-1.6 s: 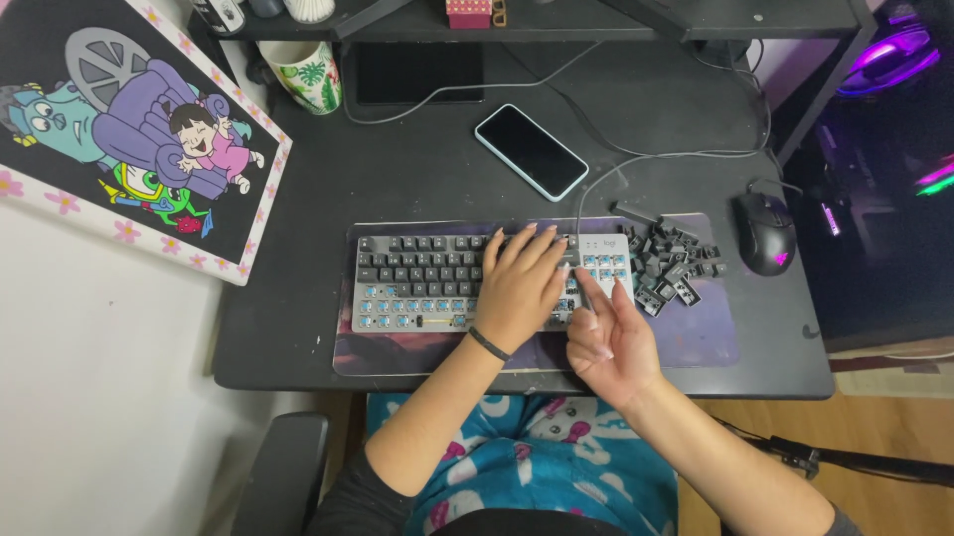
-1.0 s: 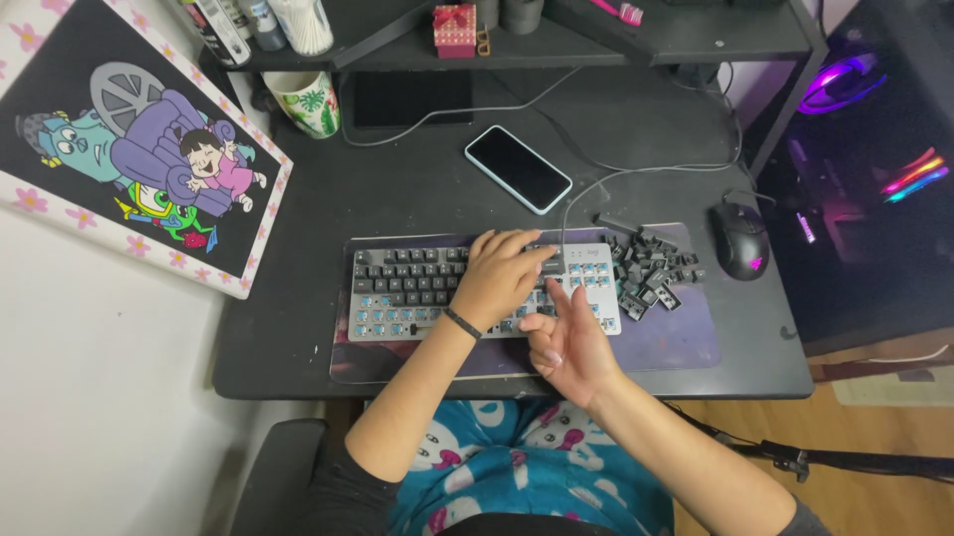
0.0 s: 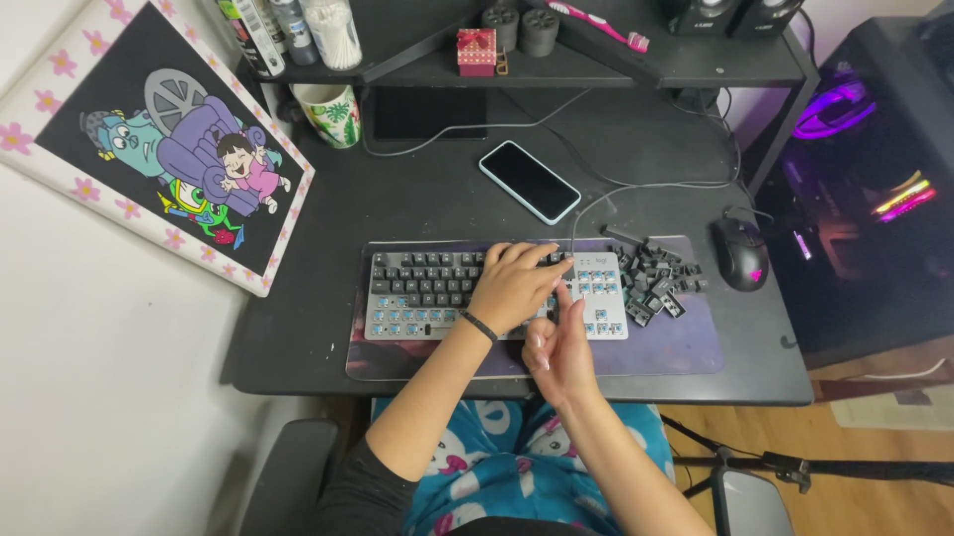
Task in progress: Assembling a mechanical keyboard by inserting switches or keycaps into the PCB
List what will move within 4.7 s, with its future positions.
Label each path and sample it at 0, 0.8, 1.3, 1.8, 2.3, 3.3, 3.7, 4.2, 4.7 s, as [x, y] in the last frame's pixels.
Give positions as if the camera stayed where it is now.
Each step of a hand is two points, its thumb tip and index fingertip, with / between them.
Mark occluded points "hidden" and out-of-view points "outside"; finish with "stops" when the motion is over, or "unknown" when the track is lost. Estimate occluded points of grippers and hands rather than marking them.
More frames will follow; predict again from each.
wide black keycap: [568, 275] [566, 274] [566, 274] [573, 285] [570, 283] [656, 289] [654, 290] stops
left hand: [556, 279]/[570, 265] [555, 278]/[569, 263] [560, 279]/[567, 270] [557, 279]/[561, 270] [543, 276]/[557, 266] [561, 291]/[566, 277] [566, 293]/[574, 276] stops
right hand: [585, 301]/[556, 279] [594, 304]/[562, 278] [600, 299]/[570, 270] [614, 309]/[609, 276] [568, 300]/[582, 271] [637, 280]/[648, 276] [638, 280]/[645, 276] [634, 279]/[642, 276] [626, 282]/[636, 276]

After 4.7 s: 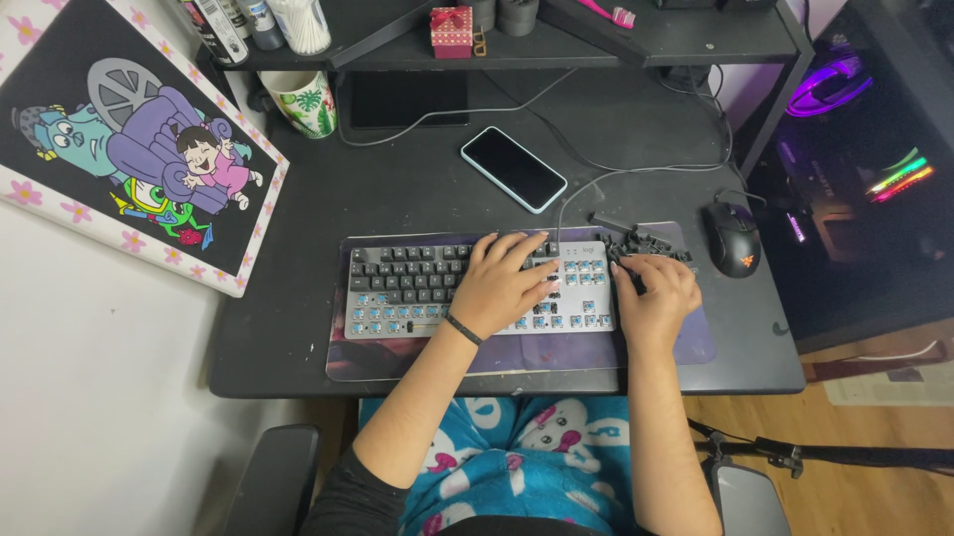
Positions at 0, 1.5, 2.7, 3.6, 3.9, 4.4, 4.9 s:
left hand: [555, 284]/[556, 266] [531, 291]/[535, 270] [508, 281]/[515, 266] [528, 290]/[530, 272] [523, 287]/[518, 270] [537, 284]/[525, 270] [553, 281]/[524, 265]
right hand: [615, 270]/[624, 263] [609, 267]/[615, 263] [586, 257]/[589, 240] [555, 296]/[550, 274] [556, 297]/[552, 276] [555, 292]/[556, 273] [558, 296]/[557, 268]

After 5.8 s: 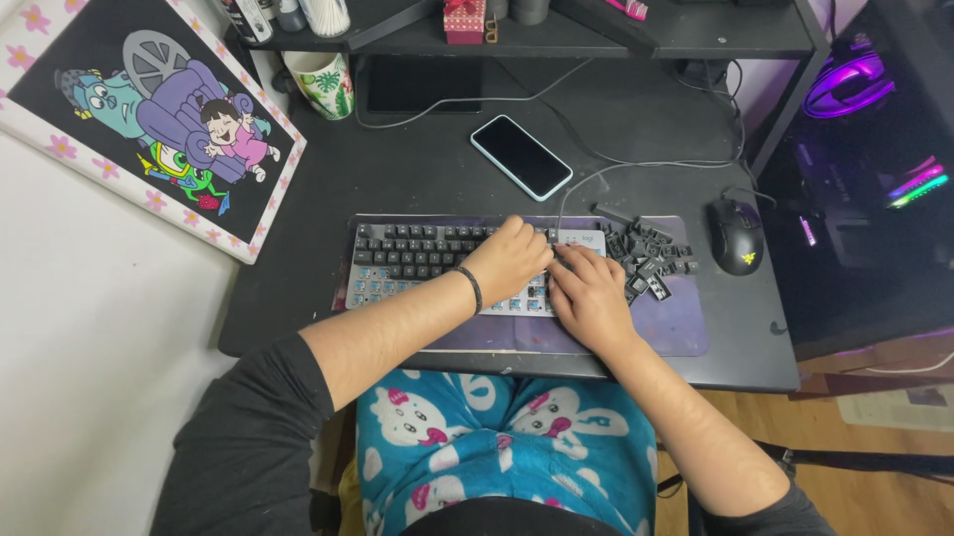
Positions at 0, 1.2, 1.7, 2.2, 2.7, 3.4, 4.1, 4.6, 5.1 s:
left hand: [546, 267]/[532, 253] [544, 258]/[540, 262] [533, 269]/[535, 254] [536, 265]/[535, 255] [539, 262]/[536, 257] [540, 267]/[535, 254] [562, 248]/[561, 218] [561, 247]/[563, 230] [561, 243]/[563, 226]
right hand: [551, 282]/[545, 262] [550, 280]/[546, 263] [551, 280]/[543, 259] [551, 279]/[543, 260] [549, 280]/[546, 255] [550, 281]/[548, 254] [567, 273]/[585, 233] [563, 277]/[578, 235] [563, 278]/[572, 239]

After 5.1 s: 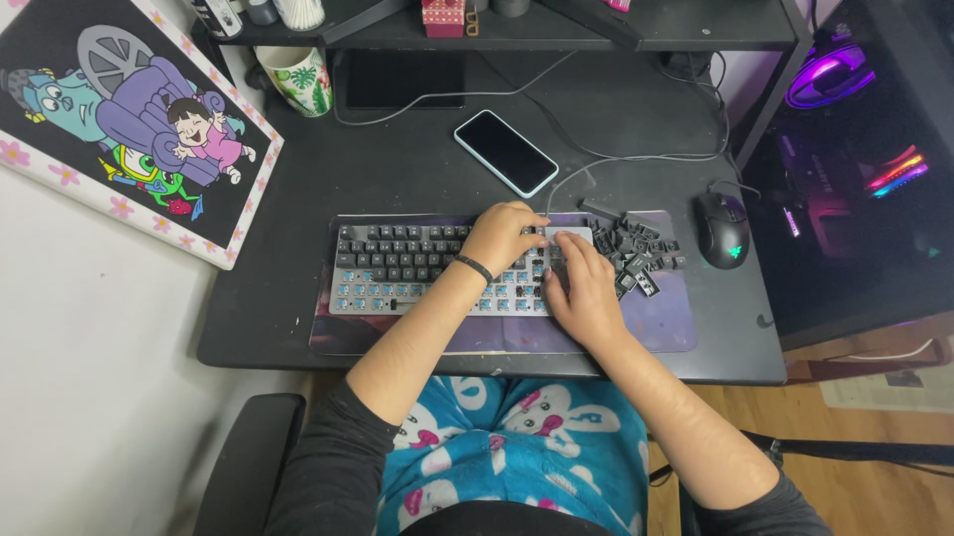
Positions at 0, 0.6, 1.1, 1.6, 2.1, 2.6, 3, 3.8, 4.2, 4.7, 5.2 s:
left hand: [547, 239]/[548, 222] [545, 238]/[544, 227] [544, 238]/[544, 232] [545, 238]/[544, 232] [546, 235]/[544, 229] [547, 236]/[546, 228] [545, 231]/[546, 216] [564, 246]/[576, 225] [566, 254]/[562, 219] [548, 247]/[553, 230] [545, 244]/[550, 232]
right hand: [549, 275]/[558, 235] [546, 273]/[548, 240] [545, 272]/[558, 231] [547, 271]/[564, 226] [546, 271]/[563, 226] [546, 271]/[563, 226] [546, 272]/[562, 227] [562, 251]/[566, 225] [603, 234]/[604, 226] [616, 246]/[611, 234] [590, 249]/[584, 230]

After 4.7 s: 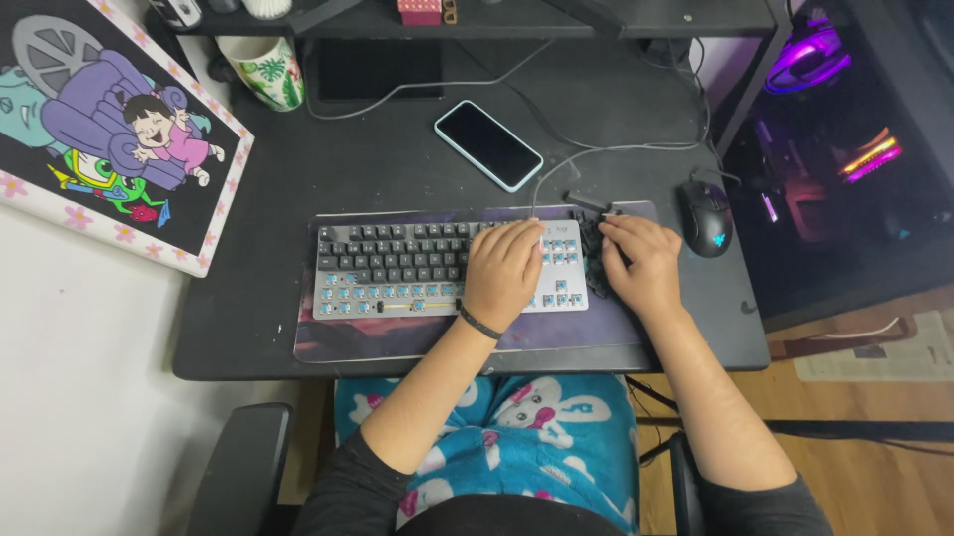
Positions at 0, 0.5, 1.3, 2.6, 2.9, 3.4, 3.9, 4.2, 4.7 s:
left hand: [539, 243]/[543, 226] [535, 240]/[539, 227] [516, 236]/[518, 212] [520, 232]/[518, 222] [522, 234]/[518, 224] [523, 231]/[519, 224] [523, 230]/[518, 221] [525, 232]/[518, 222] [526, 226]/[517, 214]
right hand: [606, 239]/[600, 227] [580, 243]/[573, 224] [592, 229]/[593, 209] [515, 290]/[536, 232] stops

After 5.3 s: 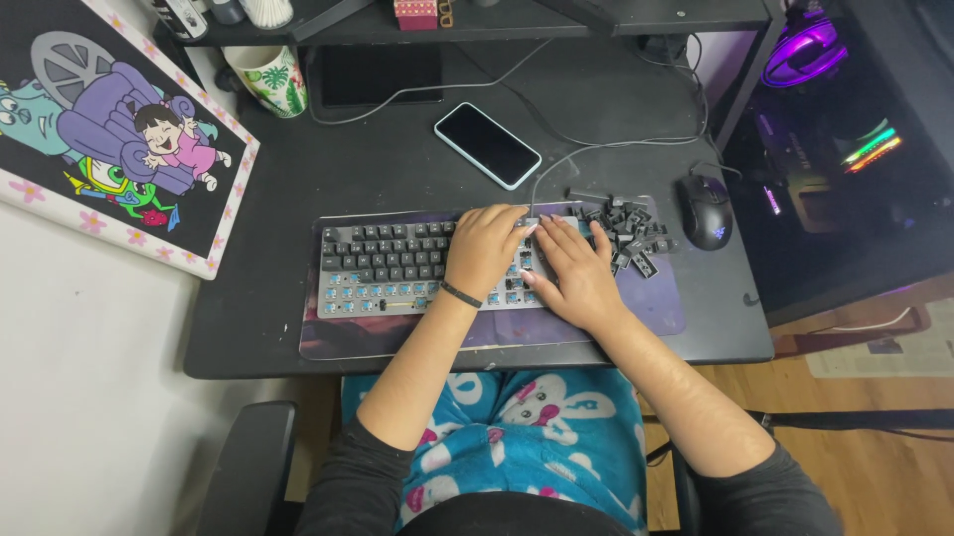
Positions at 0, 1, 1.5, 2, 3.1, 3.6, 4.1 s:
left hand: [530, 227]/[525, 208] [548, 252]/[555, 231] [533, 233]/[534, 225] [530, 228]/[532, 225] [488, 221]/[500, 215] [513, 261]/[511, 238] [517, 262]/[512, 248]
right hand: [521, 277]/[536, 230] [541, 251]/[549, 244] [608, 221]/[619, 217] [606, 222]/[612, 220] [532, 262]/[534, 249] [526, 268]/[526, 246] [526, 271]/[529, 236]

